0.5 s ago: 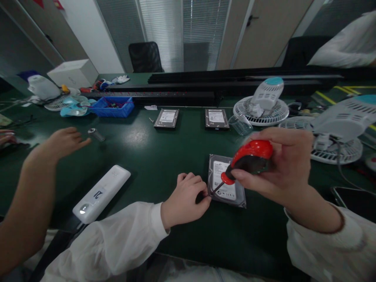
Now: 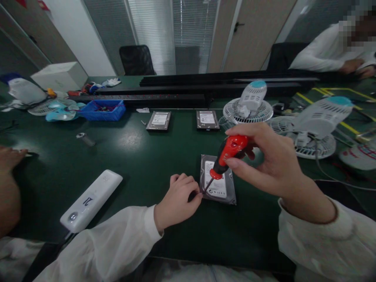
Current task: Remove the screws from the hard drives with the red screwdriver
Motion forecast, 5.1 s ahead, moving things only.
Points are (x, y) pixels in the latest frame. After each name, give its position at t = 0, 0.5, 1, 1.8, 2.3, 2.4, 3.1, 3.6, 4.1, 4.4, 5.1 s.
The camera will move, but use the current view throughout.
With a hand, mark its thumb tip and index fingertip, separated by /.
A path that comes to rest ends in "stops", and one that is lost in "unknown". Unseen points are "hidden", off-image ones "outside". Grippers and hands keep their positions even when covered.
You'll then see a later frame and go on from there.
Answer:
red and black screwdriver: (226, 157) (230, 160) (226, 162) (226, 165) (225, 166) (226, 165) (226, 165) (232, 167) (227, 167) (227, 168) (231, 169)
right hand: (223, 158)/(226, 137) (221, 152)/(222, 134) (228, 158)/(212, 130) (226, 163)/(213, 142) (231, 164)/(214, 135) (223, 163)/(215, 137) (225, 163)/(213, 130) (229, 161)/(220, 140) (234, 162)/(214, 137) (238, 161)/(215, 137) (236, 161)/(226, 148)

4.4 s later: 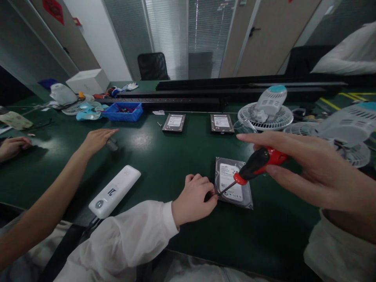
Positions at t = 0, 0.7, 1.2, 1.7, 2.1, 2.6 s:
right hand: (263, 163)/(239, 139) (261, 163)/(250, 150) (256, 167)/(244, 145) (254, 168)/(244, 145) (252, 165)/(241, 143) unknown

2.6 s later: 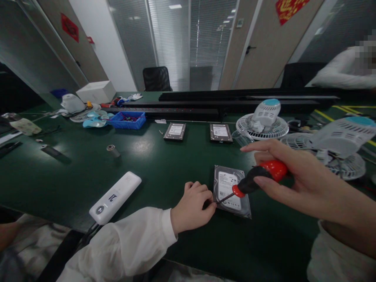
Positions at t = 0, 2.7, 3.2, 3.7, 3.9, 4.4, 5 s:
red and black screwdriver: hidden (250, 177) (250, 178) (244, 175) (244, 176) stops

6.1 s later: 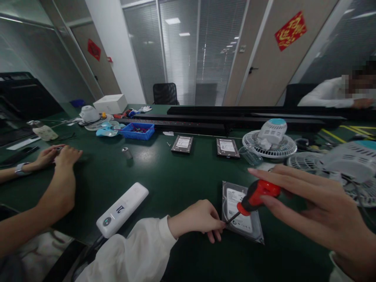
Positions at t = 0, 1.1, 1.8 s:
right hand: (263, 192)/(248, 171) (251, 196)/(243, 170) (264, 196)/(247, 174)

